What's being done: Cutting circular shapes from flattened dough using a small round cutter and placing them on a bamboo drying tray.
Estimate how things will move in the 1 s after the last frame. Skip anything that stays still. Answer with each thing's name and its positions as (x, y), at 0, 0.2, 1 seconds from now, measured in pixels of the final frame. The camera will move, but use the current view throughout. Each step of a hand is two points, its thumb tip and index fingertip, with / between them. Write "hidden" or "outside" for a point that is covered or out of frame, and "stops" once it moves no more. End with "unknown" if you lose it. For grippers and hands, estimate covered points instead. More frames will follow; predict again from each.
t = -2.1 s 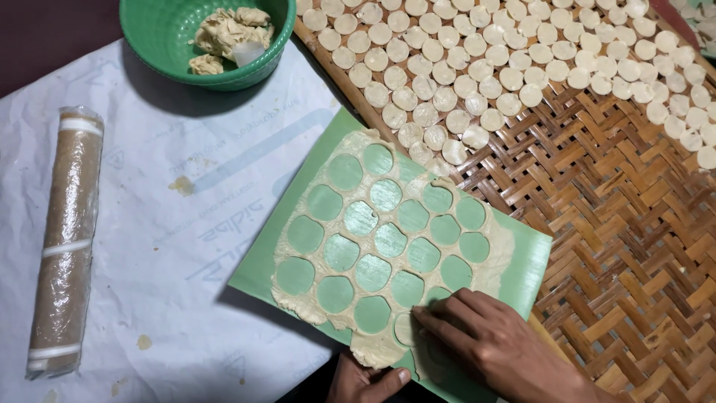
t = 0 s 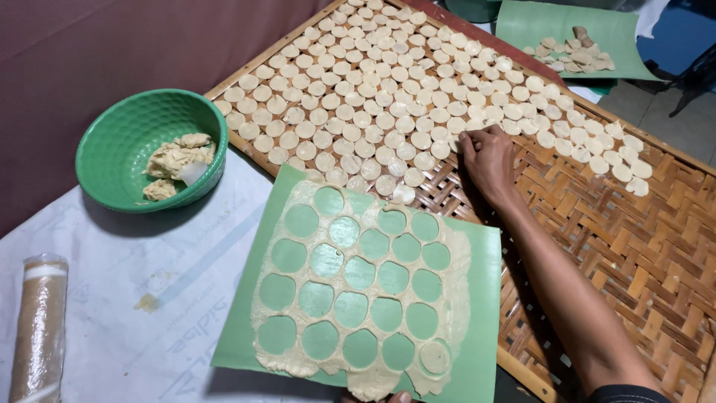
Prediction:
right hand: (461, 138)/(467, 134) (451, 184)/(450, 170) (446, 354)/(432, 319)

